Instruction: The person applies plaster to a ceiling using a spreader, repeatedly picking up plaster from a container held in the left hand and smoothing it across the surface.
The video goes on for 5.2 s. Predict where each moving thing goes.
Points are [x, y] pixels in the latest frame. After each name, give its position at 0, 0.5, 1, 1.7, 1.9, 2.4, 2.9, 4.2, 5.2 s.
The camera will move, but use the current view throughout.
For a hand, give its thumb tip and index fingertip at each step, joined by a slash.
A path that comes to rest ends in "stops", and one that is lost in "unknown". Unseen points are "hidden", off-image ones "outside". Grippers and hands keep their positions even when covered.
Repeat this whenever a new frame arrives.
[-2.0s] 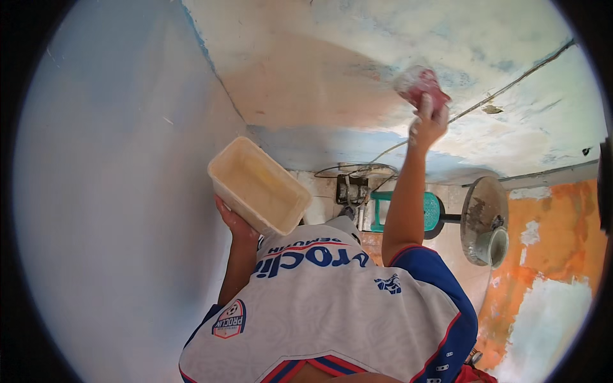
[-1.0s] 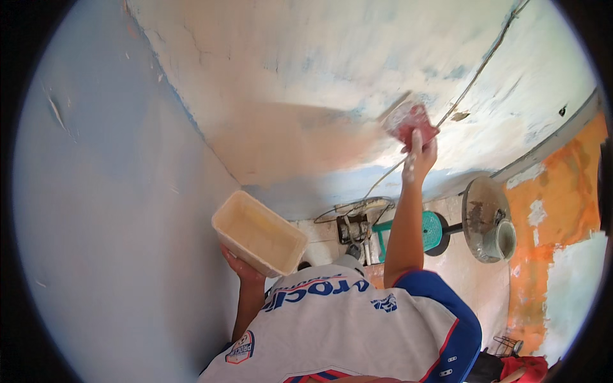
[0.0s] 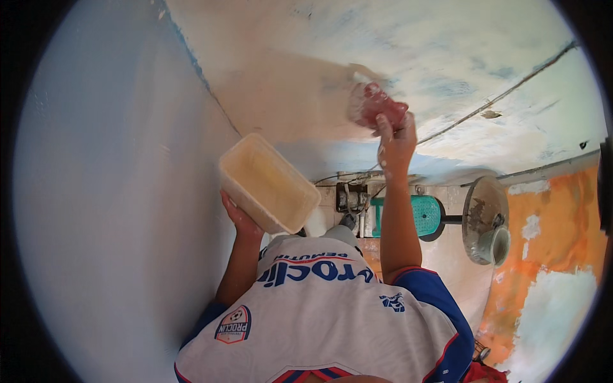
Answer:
cream plastic plaster tub: [269, 184] [271, 184] [267, 188] [263, 193] [272, 194] [314, 173] [370, 181] [386, 152] [395, 171]
red plaster spreader: [376, 106] [317, 83] [323, 88] [433, 109] [394, 118] [388, 159] [441, 173] [487, 170] [455, 178]
right hand: [382, 115]/[386, 109] [322, 92]/[330, 82] [335, 97]/[341, 88] [438, 117]/[442, 113] [398, 126]/[405, 117] [399, 156]/[398, 139] [451, 171]/[449, 160] [489, 182]/[494, 179] [461, 195]/[463, 190]

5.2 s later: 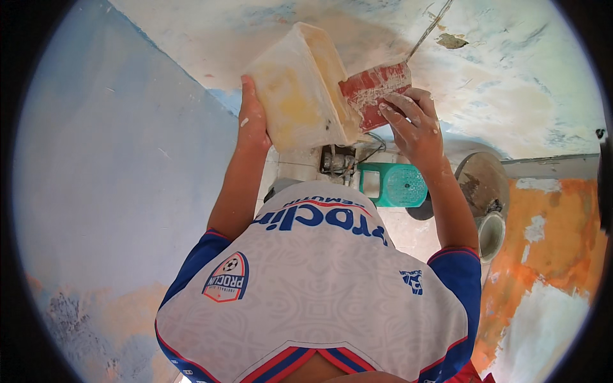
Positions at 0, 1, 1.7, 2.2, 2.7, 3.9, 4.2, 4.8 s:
cream plastic plaster tub: [303, 91] [301, 98] [314, 106] [327, 135] [308, 117] [215, 129] [211, 130] [209, 128]
red plaster spreader: [375, 95] [384, 94] [384, 52] [400, 82] [376, 81] [282, 53] [339, 46] [289, 49]
left hand: [245, 78]/[277, 73] [228, 99]/[253, 82] [239, 92]/[280, 78] [256, 105]/[299, 95] [249, 98]/[285, 91] [177, 131]/[199, 122] stops
right hand: [393, 121]/[384, 108] [392, 119]/[389, 109] [394, 92]/[388, 80] [409, 128]/[410, 121] [389, 105]/[396, 104] [291, 61]/[294, 55] [341, 58]/[346, 57] [297, 59]/[299, 54]

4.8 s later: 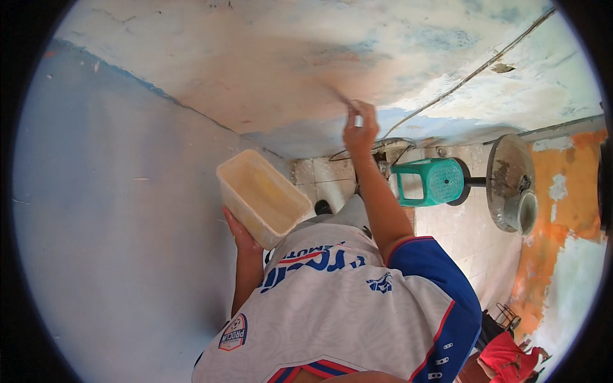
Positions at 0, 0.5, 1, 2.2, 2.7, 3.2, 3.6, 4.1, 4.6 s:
cream plastic plaster tub: [262, 197] [268, 197] [268, 204] [271, 210] [275, 212] [277, 214] [279, 217] stops
red plaster spreader: [340, 98] [314, 117] [349, 123] [354, 121] [346, 117] [345, 117] [353, 140] [345, 139] [367, 127]
left hand: [222, 208]/[241, 191] [227, 210]/[245, 193] [229, 217]/[247, 199] [230, 222]/[248, 206] [233, 221]/[252, 206] unknown
right hand: [352, 109]/[354, 104] [335, 126]/[335, 121] [361, 133]/[363, 128] [366, 127]/[367, 124] [363, 123]/[364, 117] [364, 125]/[365, 120] [366, 142]/[366, 137] [362, 142]/[362, 138] [389, 133]/[390, 128]

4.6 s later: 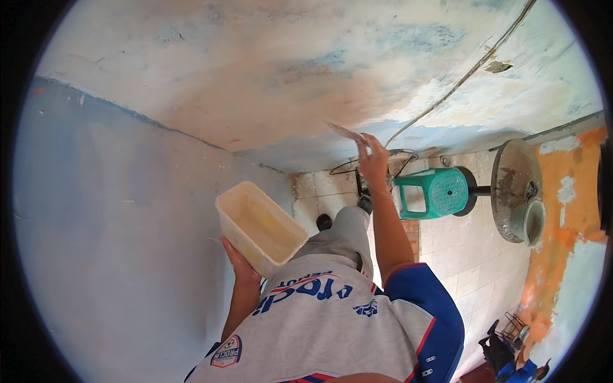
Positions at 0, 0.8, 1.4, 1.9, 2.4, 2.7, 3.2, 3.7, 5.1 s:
cream plastic plaster tub: [260, 228] [259, 232] [256, 229] [251, 227] [248, 232] [247, 229] [250, 230] [253, 230] [257, 233]
red plaster spreader: [345, 132] [396, 110] [349, 145] [356, 137] [407, 112] [337, 142] [345, 147] [374, 142] [344, 124]
right hand: [368, 137]/[369, 132] [390, 130]/[390, 126] [355, 149]/[354, 143] [365, 147]/[367, 144] [407, 134]/[406, 132] [346, 148]/[346, 143] [358, 152]/[359, 147] [386, 151]/[387, 148] [361, 133]/[362, 129]

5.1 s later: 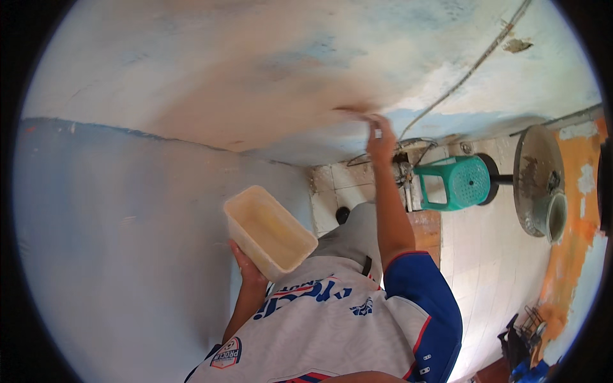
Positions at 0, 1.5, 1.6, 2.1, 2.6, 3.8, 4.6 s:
cream plastic plaster tub: [269, 233] [269, 235] [272, 234] [272, 230] [273, 217] [248, 201] [246, 198]
red plaster spreader: [356, 114] [353, 129] [357, 116] [326, 139] [330, 114] [296, 88] [369, 68]
left hand: [230, 241]/[250, 225] [230, 246]/[250, 229] [231, 244]/[251, 227] [232, 242]/[252, 223] [230, 235]/[252, 213] [211, 225]/[227, 200] [209, 224]/[224, 198]
right hand: [374, 122]/[375, 118] [372, 133]/[374, 130] [374, 125]/[375, 121] [345, 138]/[344, 133] [348, 116]/[348, 108] [324, 96]/[322, 84] [375, 86]/[382, 82]

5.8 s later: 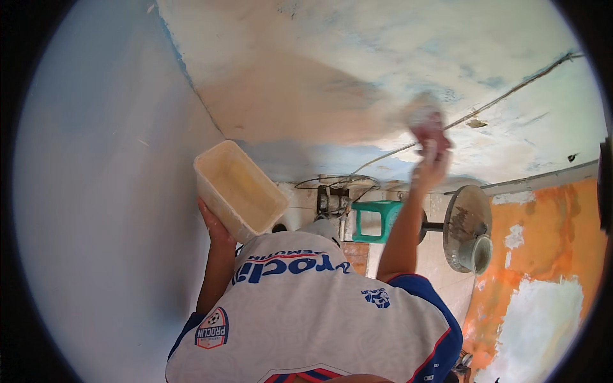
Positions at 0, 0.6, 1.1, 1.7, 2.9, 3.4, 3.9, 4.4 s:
cream plastic plaster tub: [240, 191] [244, 184] [257, 192] [278, 187] [292, 186] [292, 205] stops
red plaster spreader: [428, 128] [429, 119] [416, 132] [413, 118] [400, 124] [436, 130] [455, 122] [435, 134]
left hand: [198, 198]/[217, 181] [205, 191]/[224, 175] [221, 194]/[241, 178] [244, 201]/[258, 180] [260, 196]/[272, 176] [263, 220]/[271, 198] stops
right hand: [422, 140]/[421, 138] [438, 140]/[434, 140] [431, 142]/[430, 138] [421, 130]/[424, 124] [412, 139]/[412, 135] [433, 137]/[433, 133] [448, 133]/[446, 128] [428, 140]/[429, 133]

